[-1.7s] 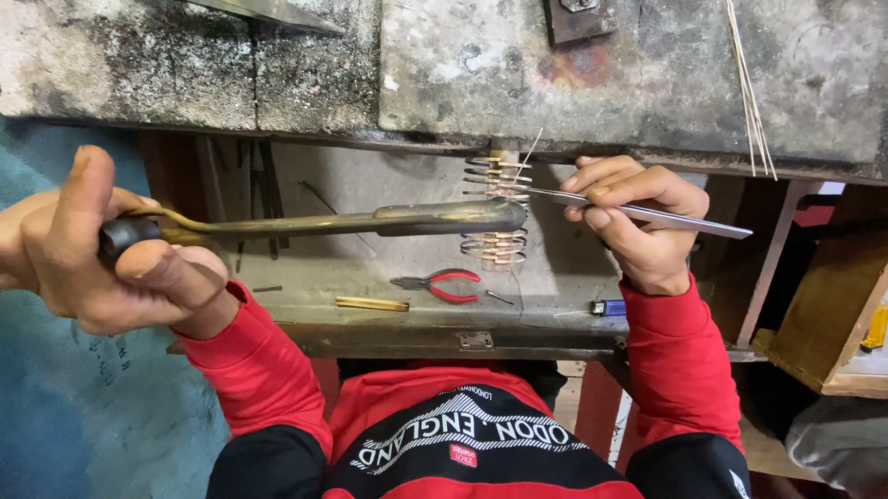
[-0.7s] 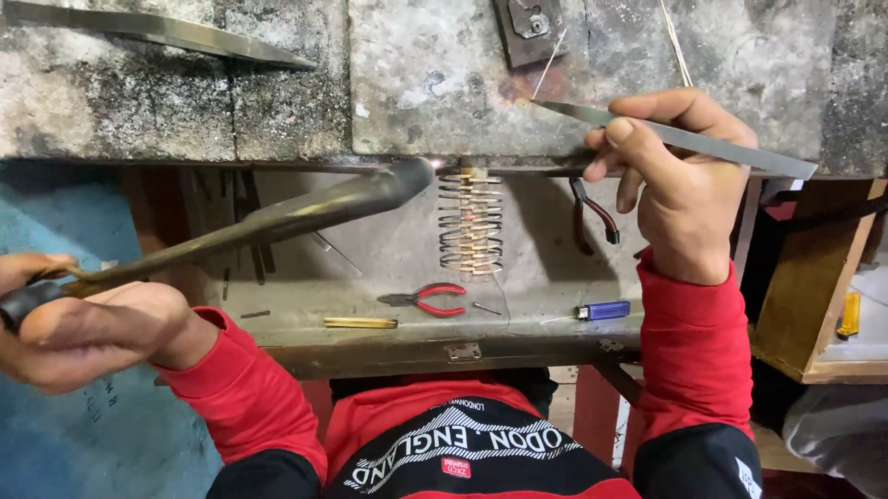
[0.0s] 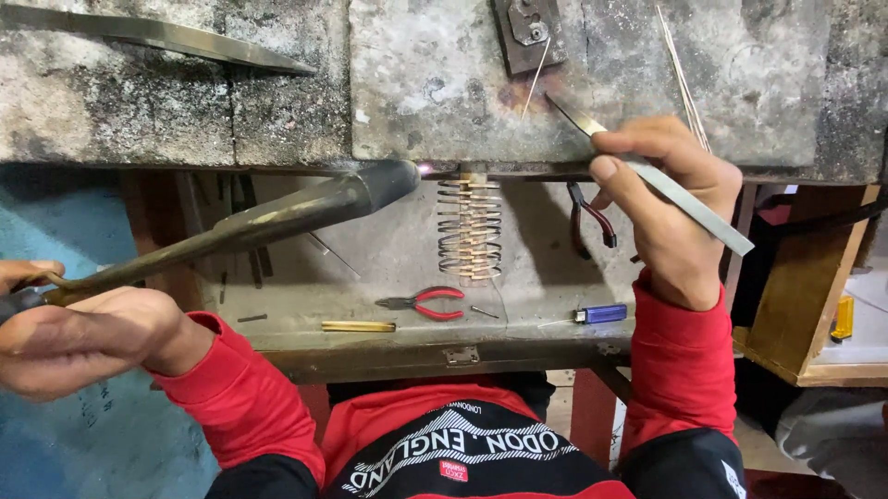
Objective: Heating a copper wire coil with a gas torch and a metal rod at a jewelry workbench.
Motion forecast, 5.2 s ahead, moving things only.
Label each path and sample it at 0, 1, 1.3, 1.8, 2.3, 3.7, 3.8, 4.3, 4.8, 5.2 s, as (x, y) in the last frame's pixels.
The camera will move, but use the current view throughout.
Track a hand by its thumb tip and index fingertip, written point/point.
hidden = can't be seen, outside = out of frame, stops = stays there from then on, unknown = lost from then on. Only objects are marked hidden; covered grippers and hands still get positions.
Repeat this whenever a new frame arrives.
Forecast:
brass gas torch: (215, 240) (218, 238) (220, 237) (228, 239) (223, 241) (285, 255) stops
long steel tweezers: (649, 173) (675, 127) (672, 129) (640, 179) (637, 191) (604, 219) stops
short thin solder wire: (537, 75) (537, 75) (537, 75) hidden hidden (504, 186) stops
left hand: (24, 336)/(66, 321) (18, 331)/(73, 306) (13, 329)/(58, 282) (25, 328)/(51, 292) (15, 330)/(65, 299) (120, 297)/(90, 206) (120, 299)/(87, 208) stops
right hand: (596, 159)/(603, 141) (627, 103)/(626, 100) (623, 104)/(625, 101) (614, 162)/(633, 158) (609, 165)/(629, 170) (573, 227)/(585, 215) stops

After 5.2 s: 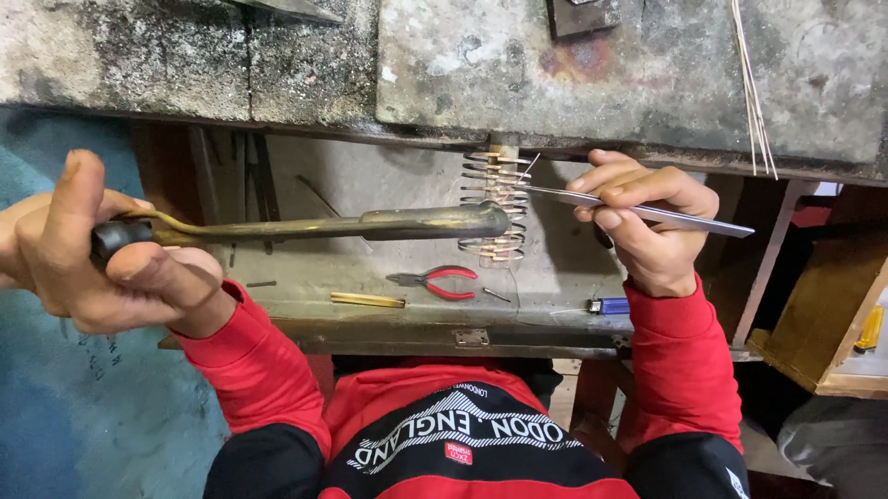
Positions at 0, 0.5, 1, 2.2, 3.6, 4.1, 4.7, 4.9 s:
brass gas torch: (301, 229) (304, 230) (301, 230) (307, 228) (218, 208) (220, 203) (211, 201) (210, 201)
long steel tweezers: (637, 209) (637, 210) (636, 211) (639, 211) (639, 212) (705, 179) (732, 106) (731, 102)
short thin solder wire: (529, 168) (526, 171) (524, 171) (525, 170) (528, 168) (545, 124) (572, 53) (572, 53)
left hand: (124, 261)/(94, 163) (131, 263)/(100, 163) (124, 263)/(91, 165) (128, 261)/(100, 161) (23, 310)/(45, 261) (34, 305)/(59, 266) (26, 304)/(42, 265) (28, 306)/(45, 253)
right hand: (597, 214)/(614, 204) (596, 217)/(611, 208) (596, 213)/(611, 207) (594, 213)/(610, 203) (598, 216)/(613, 204) (644, 162)/(657, 155) (664, 85)/(668, 81) (669, 81)/(671, 78)

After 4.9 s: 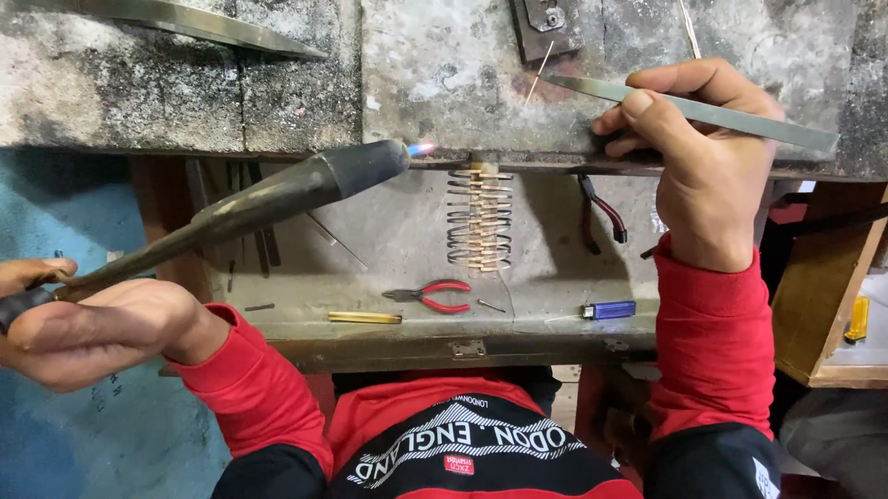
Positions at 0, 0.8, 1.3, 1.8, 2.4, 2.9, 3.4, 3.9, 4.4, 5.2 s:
brass gas torch: (204, 226) (213, 228) (244, 244) (284, 252) (278, 252) (298, 247) (296, 257) stops
long steel tweezers: (688, 109) (671, 164) (631, 221) (577, 293) (574, 300) (572, 300) stops
short thin solder wire: (540, 71) (549, 109) (551, 152) hidden hidden hidden hidden hidden hidden hidden
left hand: (30, 335)/(45, 284) (24, 325)/(54, 278) (64, 311)/(18, 226) (112, 292)/(88, 204) (118, 300)/(80, 207) (136, 294)/(101, 197) (126, 299)/(92, 204) (124, 303)/(84, 206) (121, 299)/(84, 203) (124, 300)/(93, 205)
right hand: (630, 92)/(632, 90) (634, 147)/(645, 141) (615, 216)/(624, 202) (563, 285)/(574, 282) (555, 287)/(567, 287) (558, 289)/(574, 290) (558, 289)/(572, 289) stops

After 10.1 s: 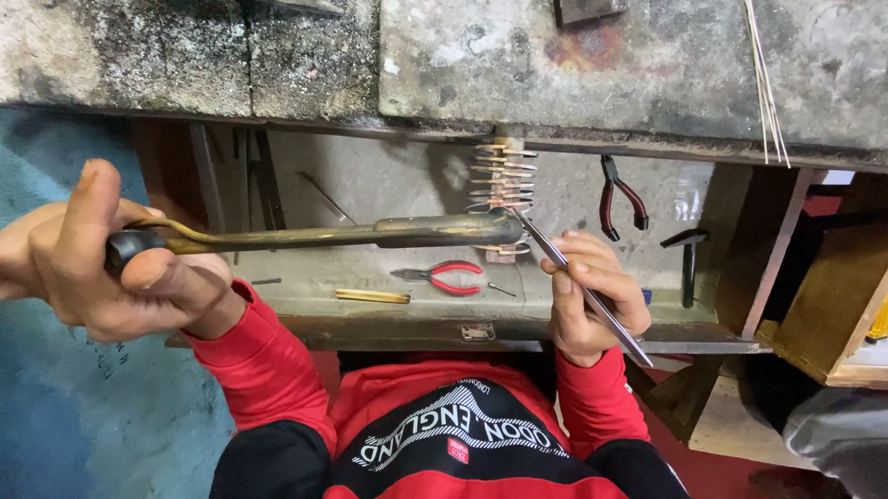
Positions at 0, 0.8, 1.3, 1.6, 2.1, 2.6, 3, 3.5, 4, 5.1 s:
brass gas torch: (315, 236) (303, 227) (275, 220) (277, 222) (278, 223) (277, 218) (279, 224) (304, 235) (322, 236) (325, 248)
long steel tweezers: (584, 288) (605, 278) (705, 126) (703, 125) (715, 115) (709, 119) (686, 152) (632, 286) (590, 302) (590, 303)
left hand: (138, 276)/(104, 172) (134, 272)/(85, 172) (90, 285)/(32, 191) (91, 287)/(40, 191) (92, 283)/(47, 182) (86, 277)/(47, 177) (91, 280)/(51, 178) (130, 280)/(104, 177) (152, 278)/(127, 171) (147, 296)/(119, 187)
right hand: (566, 277)/(576, 275) (584, 267)/(599, 264) (654, 95)/(665, 96) (649, 91)/(661, 92) (678, 80)/(671, 73) (680, 90)/(684, 83) (661, 116)/(678, 113) (614, 275)/(634, 267) (574, 290)/(588, 292) (577, 294)/(589, 289)

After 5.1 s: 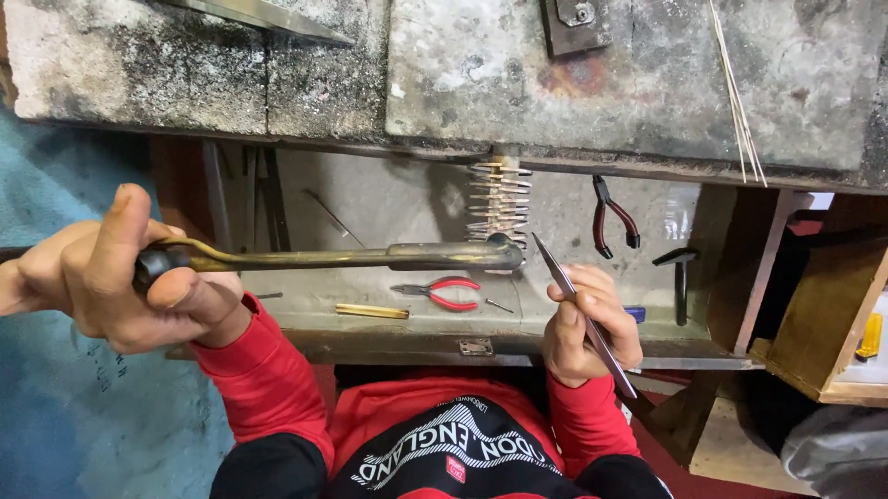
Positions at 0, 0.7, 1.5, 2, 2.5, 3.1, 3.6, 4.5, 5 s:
brass gas torch: (330, 258) (328, 258) (329, 252) (328, 254) (328, 254) (331, 256) (331, 258) (325, 259) (237, 209)
long steel tweezers: (584, 315) (582, 315) (578, 313) (577, 312) (575, 313) (577, 313) (578, 312) (578, 311) (677, 208)
left hand: (161, 298)/(140, 196) (162, 292)/(136, 197) (161, 284)/(133, 191) (163, 287)/(142, 192) (165, 286)/(140, 192) (163, 286)/(142, 190) (163, 289)/(144, 191) (158, 295)/(131, 197) (68, 314)/(104, 286)
right hand: (572, 306)/(583, 301) (568, 306)/(582, 302) (564, 303)/(576, 298) (563, 302)/(574, 297) (559, 300)/(566, 297) (564, 301)/(574, 299) (563, 302)/(574, 297) (565, 302)/(574, 298) (655, 187)/(663, 184)

